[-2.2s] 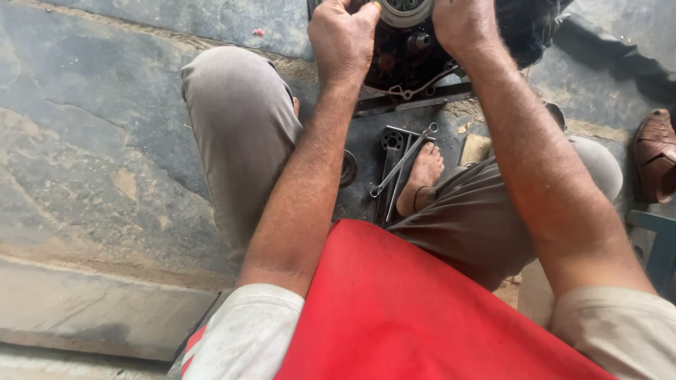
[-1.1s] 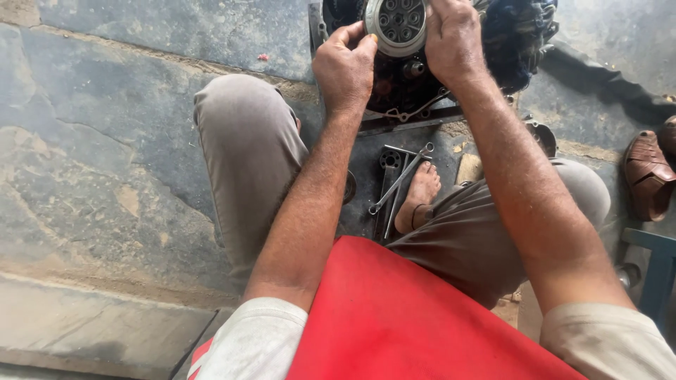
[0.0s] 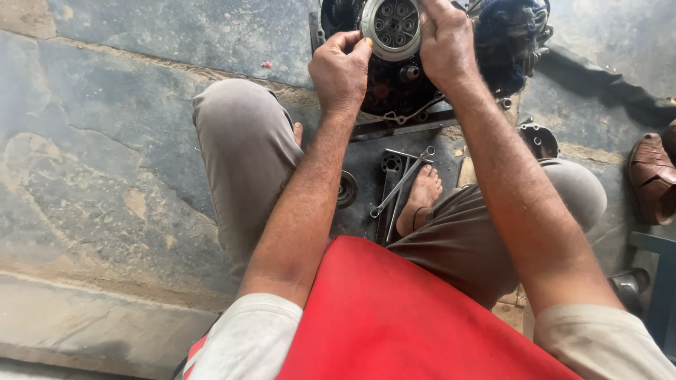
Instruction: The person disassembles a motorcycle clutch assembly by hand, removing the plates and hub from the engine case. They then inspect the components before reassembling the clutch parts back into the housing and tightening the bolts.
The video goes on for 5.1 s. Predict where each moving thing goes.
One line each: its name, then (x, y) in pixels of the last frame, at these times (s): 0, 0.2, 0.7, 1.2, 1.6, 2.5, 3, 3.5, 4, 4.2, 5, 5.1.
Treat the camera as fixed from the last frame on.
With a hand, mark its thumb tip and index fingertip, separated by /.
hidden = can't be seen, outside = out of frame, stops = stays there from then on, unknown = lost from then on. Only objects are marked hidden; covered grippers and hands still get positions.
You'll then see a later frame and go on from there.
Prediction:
left hand: (364, 40)/(361, 34) (364, 38)/(362, 30) (361, 35)/(352, 28) (371, 26)/(369, 27) (373, 29)/(370, 32) (374, 31)/(370, 43) (372, 27)/(362, 34) (373, 4)/(375, 28) outside/(372, 25) (390, 3)/(358, 18) (341, 25)/(341, 36) (340, 24)/(341, 33)
right hand: (422, 16)/outside (423, 16)/(416, 7) (433, 20)/(437, 23) (430, 21)/(435, 13) (431, 17)/(430, 2) (430, 14)/(430, 5) (429, 26)/(431, 23) (436, 1)/(415, 16) outside outside/(423, 4) (378, 79)/outside (376, 78)/outside

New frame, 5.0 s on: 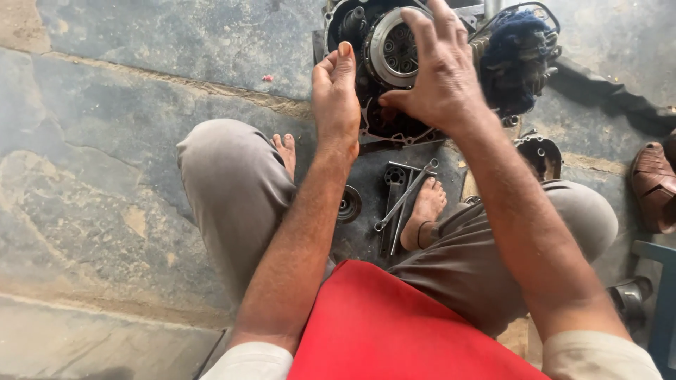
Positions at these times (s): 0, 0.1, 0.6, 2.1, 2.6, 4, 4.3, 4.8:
round metal clutch hub: (399, 47) (399, 45) (395, 44) (400, 147) (348, 100) (393, 95) (378, 96) (335, 107)
left hand: (344, 49)/(344, 55) (342, 48)/(344, 53) (348, 49)/(351, 53) (367, 127)/(404, 115) (287, 104)/(338, 64) (338, 96)/(388, 77) (313, 87)/(362, 55) (260, 109)/(312, 66)
right hand: (383, 100)/(410, 8) (381, 98)/(404, 5) (385, 83)/outside (433, 108)/(419, 149) (421, 103)/(426, 73) (370, 103)/(400, 88) (403, 88)/(416, 87) outside

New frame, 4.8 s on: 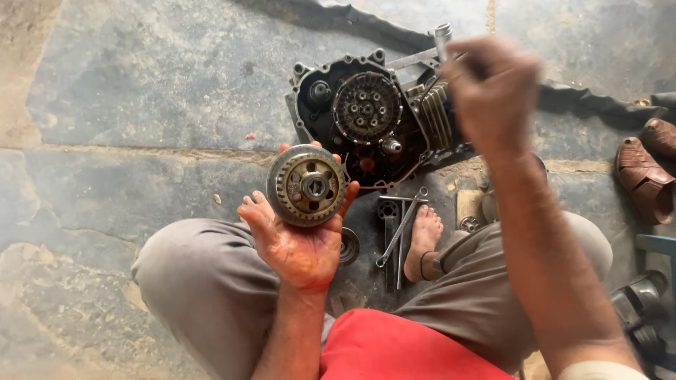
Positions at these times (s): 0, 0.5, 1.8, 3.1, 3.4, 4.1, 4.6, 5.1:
round metal clutch hub: (307, 186) (284, 146) (298, 121) (293, 119) (327, 123) (316, 117) (301, 117) (303, 118)
black clutch friction ring: (367, 108) (367, 108) (370, 112) (388, 112) (387, 107) (314, 126) (301, 125) (301, 125)
left hand: (236, 209)/(282, 147) (176, 168)/(256, 105) (210, 140)/(273, 85) (211, 138)/(263, 78) (252, 128)/(308, 82) (221, 135)/(290, 77) (203, 142)/(270, 76) (210, 142)/(272, 81)
right hand: (450, 55)/(449, 52) (407, 116)/(383, 115) (394, 131)/(387, 125) (417, 103)/(415, 99) (429, 101)/(422, 91) (417, 83)/(416, 77) (396, 138)/(382, 132) (396, 133)/(387, 124)

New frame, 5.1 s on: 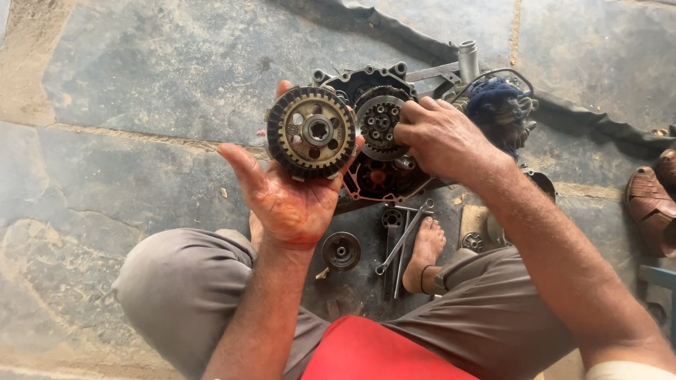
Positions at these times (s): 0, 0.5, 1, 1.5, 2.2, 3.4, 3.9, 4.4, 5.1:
round metal clutch hub: (314, 131) (329, 140) (364, 148) (368, 148) (370, 150) (378, 157) (381, 162) (309, 135) (306, 138)
black clutch friction ring: (312, 132) (327, 141) hidden hidden hidden hidden hidden hidden hidden
toothed steel clutch ring: (386, 122) (419, 93) (364, 146) (369, 148) (372, 150) (380, 157) (383, 163) (307, 137) (302, 142)
left hand: (216, 152)/(285, 90) (248, 148)/(305, 99) (284, 145)/(342, 105) (286, 142)/(348, 104) (293, 142)/(352, 106) (302, 148)/(361, 113) (298, 153)/(367, 115) (194, 163)/(278, 89) (200, 163)/(275, 91)
right hand: (409, 148)/(400, 138) (448, 85)/(446, 89) (401, 136)/(396, 124) (408, 136)/(408, 122) (408, 137)/(403, 122) (378, 204)/(389, 110) (381, 207)/(379, 114) (430, 130)/(432, 115) (420, 156)/(404, 146)

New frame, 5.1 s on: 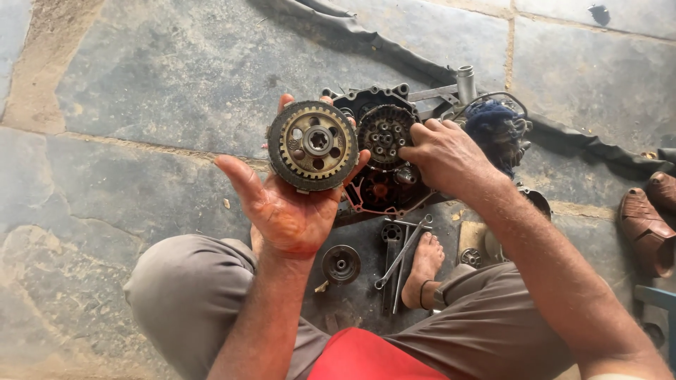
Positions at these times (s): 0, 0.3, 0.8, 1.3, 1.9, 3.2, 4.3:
round metal clutch hub: (315, 144) (315, 144) (320, 145) (318, 146) (329, 152) (337, 144) (378, 169)
toothed steel clutch ring: (313, 146) (314, 146) (318, 148) (316, 147) (327, 153) hidden hidden
black clutch friction ring: (388, 136) (388, 136) (389, 137) (388, 135) (404, 142) (337, 145) (376, 170)
left hand: (214, 163)/(286, 98) (215, 162)/(289, 99) (221, 163)/(291, 102) (224, 162)/(290, 101) (265, 147)/(303, 107) (263, 146)/(313, 101) (304, 156)/(389, 129)
right hand: (421, 166)/(405, 155) (411, 163)/(409, 160) (414, 163)/(405, 150) (412, 158)/(399, 150) (427, 134)/(423, 134) (432, 121)/(433, 106) (376, 224)/(354, 188)

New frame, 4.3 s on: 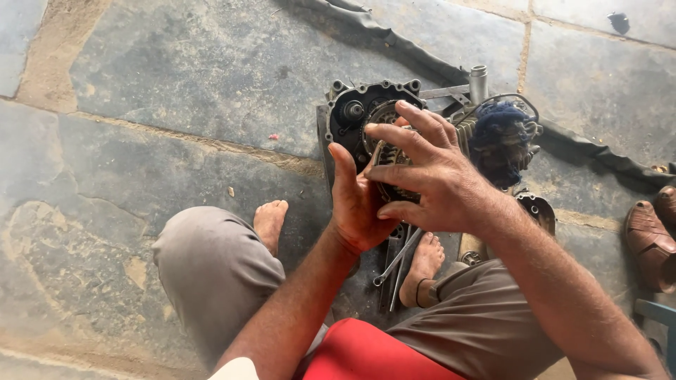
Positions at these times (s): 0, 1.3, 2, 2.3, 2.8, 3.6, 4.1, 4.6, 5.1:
round metal clutch hub: (393, 164) (399, 164) (335, 143) (336, 144) (338, 144) (360, 151) (386, 158) (388, 159) (393, 166)
black clutch friction ring: (391, 164) (397, 164) (334, 144) (334, 145) (337, 145) (358, 152) hidden hidden hidden
toothed steel clutch ring: (402, 135) (402, 135) (402, 135) (402, 135) (404, 135) (430, 118) (385, 158) (389, 159) (393, 166)
left hand: (321, 146)/(405, 125) (311, 145)/(391, 115) (236, 152)/(309, 96) (237, 154)/(310, 98) (240, 153)/(314, 98) (280, 148)/(340, 108) (304, 147)/(368, 114) (308, 147)/(374, 116) (308, 148)/(382, 118)
right hand: (387, 219)/(368, 181) (497, 116)/(489, 100) (431, 158)/(409, 154) (423, 157)/(417, 158) (429, 158)/(426, 156) (463, 123)/(455, 107) (415, 151)/(414, 137) (406, 170)/(430, 103) (386, 218)/(400, 123)

